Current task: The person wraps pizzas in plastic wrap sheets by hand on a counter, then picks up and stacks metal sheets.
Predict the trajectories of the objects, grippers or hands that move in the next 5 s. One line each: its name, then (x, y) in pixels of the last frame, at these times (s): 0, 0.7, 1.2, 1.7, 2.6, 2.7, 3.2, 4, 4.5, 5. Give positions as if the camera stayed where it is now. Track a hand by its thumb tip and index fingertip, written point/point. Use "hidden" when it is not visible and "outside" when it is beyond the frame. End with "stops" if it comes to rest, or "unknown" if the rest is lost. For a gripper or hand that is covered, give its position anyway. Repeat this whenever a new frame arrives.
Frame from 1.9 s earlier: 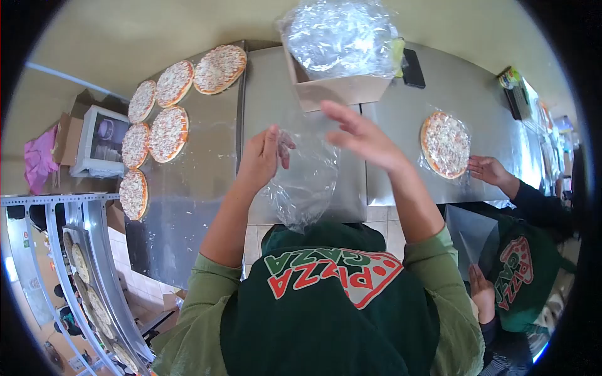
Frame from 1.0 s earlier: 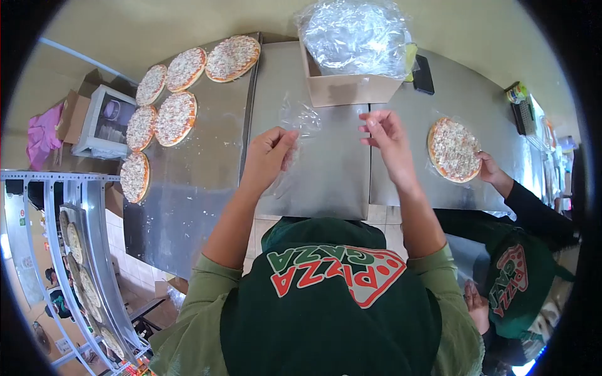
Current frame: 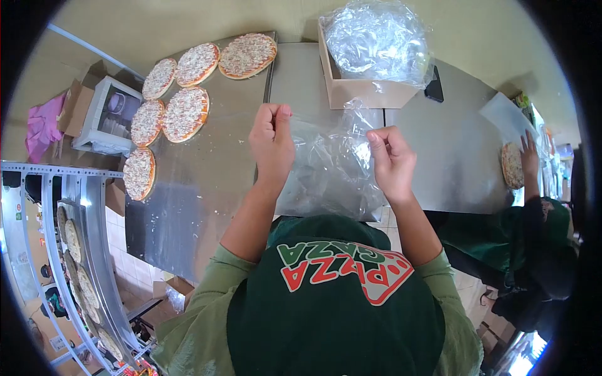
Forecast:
clear plastic wrap sheet: (331, 162) (330, 155) (321, 117) (327, 138) (353, 163) (344, 170) (349, 172) (358, 173) (351, 168) (351, 168)
left hand: (284, 109)/(286, 117) (302, 84)/(300, 83) (327, 126)/(318, 126) (293, 133)/(303, 135) (283, 124)/(292, 136) (283, 129)/(292, 138) (355, 178)/(353, 153) (343, 169)/(332, 133) (157, 146)/(168, 148) (167, 131)/(182, 115)
right hand: (373, 134)/(373, 140) (374, 146)/(388, 97) (334, 126)/(335, 117) (356, 136)/(352, 131) (420, 151)/(416, 150) (417, 153)/(413, 152) (431, 157)/(435, 156) (413, 183)/(415, 152) (403, 188)/(409, 161) (399, 191)/(406, 166)

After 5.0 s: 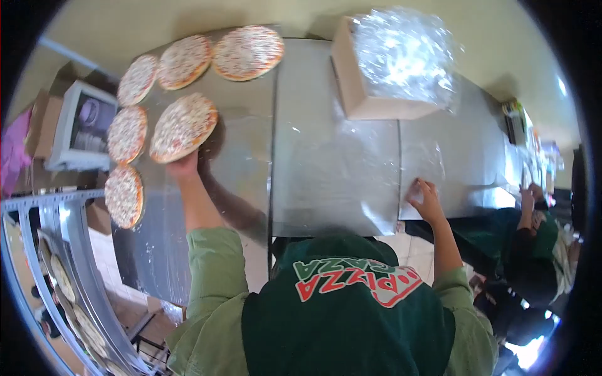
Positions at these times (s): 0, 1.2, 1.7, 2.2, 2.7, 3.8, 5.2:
round cheese pizza: (183, 128) (380, 178) (380, 181) (380, 181) (380, 181) (380, 181) (394, 185)
clear plastic wrap sheet: (357, 174) (357, 174) (358, 182) (366, 179) (370, 181) (387, 187) (392, 185)
left hand: (156, 148)/(171, 126) (355, 175)/(367, 174) (301, 141)/(295, 134) (306, 156)/(302, 147) (365, 151)/(362, 142) (432, 191)/(440, 180) (404, 177)/(415, 157)
right hand: (411, 203)/(419, 179) (421, 213)/(428, 189) (298, 222)/(297, 210) (342, 224)/(342, 219) (400, 222)/(392, 223) (441, 186)/(449, 176) (382, 220)/(383, 200)

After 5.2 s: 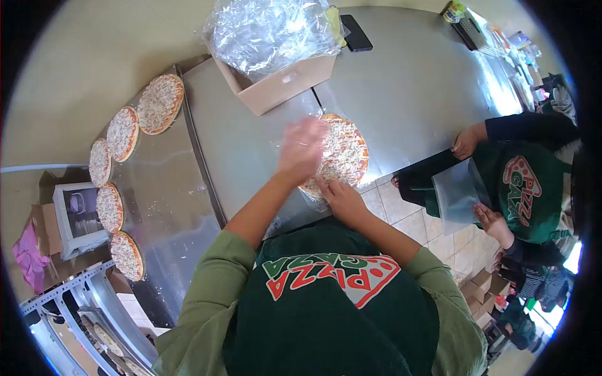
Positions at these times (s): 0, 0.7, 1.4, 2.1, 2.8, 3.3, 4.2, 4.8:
round cheese pizza: (331, 157) (340, 147) (418, 109) (418, 109) (418, 109) (418, 109) hidden hidden
clear plastic wrap sheet: (331, 157) (340, 146) (418, 109) (418, 109) (418, 109) (418, 109) hidden hidden
clear plastic wrap sheet: hidden hidden (224, 38) (142, 150) (244, 154) (266, 152) (310, 168) (322, 149)
left hand: (324, 148)/(324, 122) (315, 149)/(301, 142) (218, 28)/(195, 37) (90, 197)/(102, 176) (264, 169)/(253, 167) (210, 180)/(218, 195) (223, 175)/(223, 181) (300, 174)/(276, 139)
right hand: (331, 198)/(322, 179) (363, 132)/(367, 129) (288, 87)/(281, 51) (265, 62)/(268, 44) (272, 158)/(265, 163) (303, 139)/(298, 138) (385, 117)/(388, 120) (394, 103)/(392, 88)

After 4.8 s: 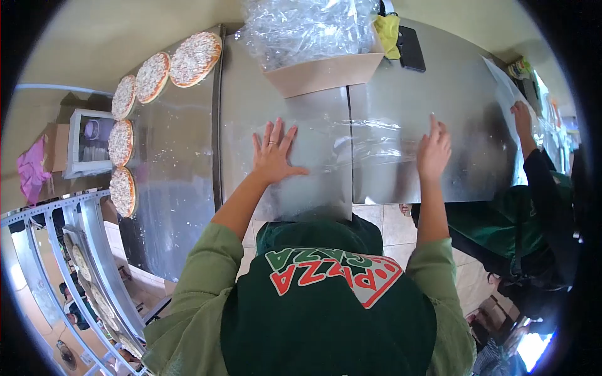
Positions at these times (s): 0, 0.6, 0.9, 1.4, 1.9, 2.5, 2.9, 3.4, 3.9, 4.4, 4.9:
round cheese pizza: (122, 192) (122, 192) (122, 192) (121, 189) (170, 169) (342, 153) (304, 155) stops
clear plastic wrap sheet: (339, 152) (332, 159) (331, 153) (331, 153) (331, 153) (331, 153) (331, 153) (303, 154) (311, 158) (316, 157) (323, 155)
left hand: (306, 171)/(293, 129) (275, 205)/(284, 156) (127, 196)/(128, 198) (121, 222)/(122, 201) (155, 179)/(162, 162) (317, 136)/(338, 133) (240, 121)/(230, 108) (199, 125)/(206, 128) (267, 119)/(262, 120) (376, 159)/(388, 133) (379, 163)/(401, 117)
right hand: (424, 135)/(427, 119) (399, 179)/(405, 141) (383, 174)/(384, 146) (379, 176)/(384, 144) (378, 172)/(388, 147) (393, 163)/(397, 147) (286, 205)/(285, 183) (247, 205)/(247, 204) (330, 190)/(329, 196) (384, 157)/(392, 155) (410, 161)/(411, 159)

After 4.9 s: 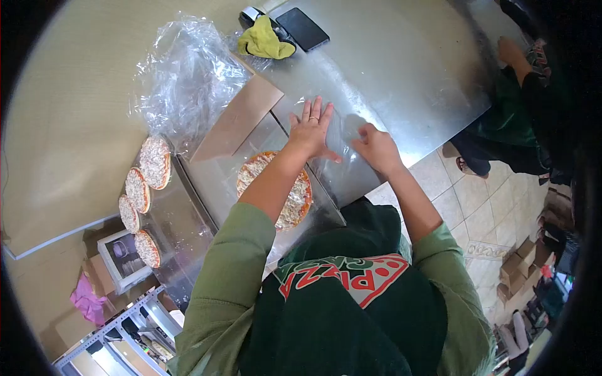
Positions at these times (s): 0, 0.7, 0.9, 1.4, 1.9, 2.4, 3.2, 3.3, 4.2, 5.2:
round cheese pizza: (274, 190) (274, 190) (278, 187) (273, 190) (399, 106) (357, 131) stops
clear plastic wrap sheet: (293, 179) (268, 193) (277, 188) (272, 192) (398, 103) (360, 126) stops
clear plastic wrap sheet: hidden hidden hidden hidden hidden (165, 104) (152, 242) (157, 236) (228, 206) (275, 186)
left hand: (335, 162)/(329, 105) (271, 215)/(272, 201) (272, 193)/(261, 170) (232, 211)/(241, 204) (224, 104)/(212, 96) (159, 125)/(166, 118) (145, 267)/(144, 257) (153, 263)/(152, 253) (178, 253)/(187, 254) (216, 220)/(203, 218)
right hand: (363, 140)/(365, 136) (277, 235)/(270, 226) (280, 235)/(274, 226) (283, 170)/(294, 160) (423, 99)/(431, 91) (290, 112)/(285, 82) (176, 207)/(147, 197) (185, 232)/(158, 230) (267, 189)/(263, 186) (343, 125)/(348, 123)

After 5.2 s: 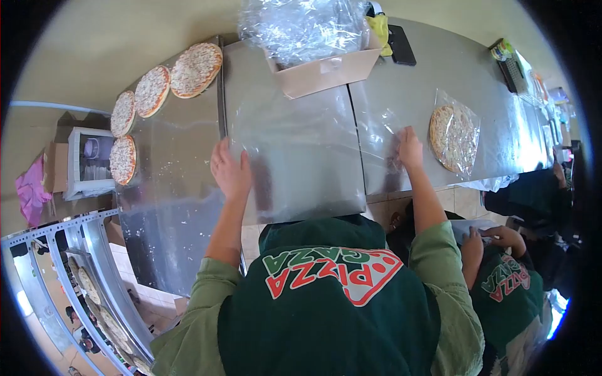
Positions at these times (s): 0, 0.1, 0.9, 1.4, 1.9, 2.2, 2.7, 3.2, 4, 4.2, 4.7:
round cheese pizza: (123, 160) (123, 160) (123, 160) (123, 160) (123, 160) (123, 160) (141, 164) (299, 158) (341, 143) stops
clear plastic wrap sheet: (315, 150) (324, 148) (331, 145) (333, 162) (331, 147) (331, 147) (331, 147) (331, 147) (331, 147) (332, 151) (310, 152)
left hand: (248, 151)/(235, 142) (282, 136)/(274, 117) (287, 167)/(271, 125) (280, 171)/(270, 133) (137, 164)/(138, 164) (113, 202)/(125, 185) (131, 176)/(135, 158) (265, 146)/(288, 141) (242, 123)/(242, 122) (246, 118)/(242, 114) (222, 132)/(226, 129)
right hand: (402, 130)/(403, 131) (398, 130)/(400, 131) (391, 148)/(391, 111) (368, 145)/(373, 118) (369, 159)/(367, 125) (373, 168)/(365, 128) (372, 171)/(372, 151) (390, 167)/(387, 154) (296, 190)/(297, 178) (253, 197)/(253, 187) (304, 192)/(306, 191)

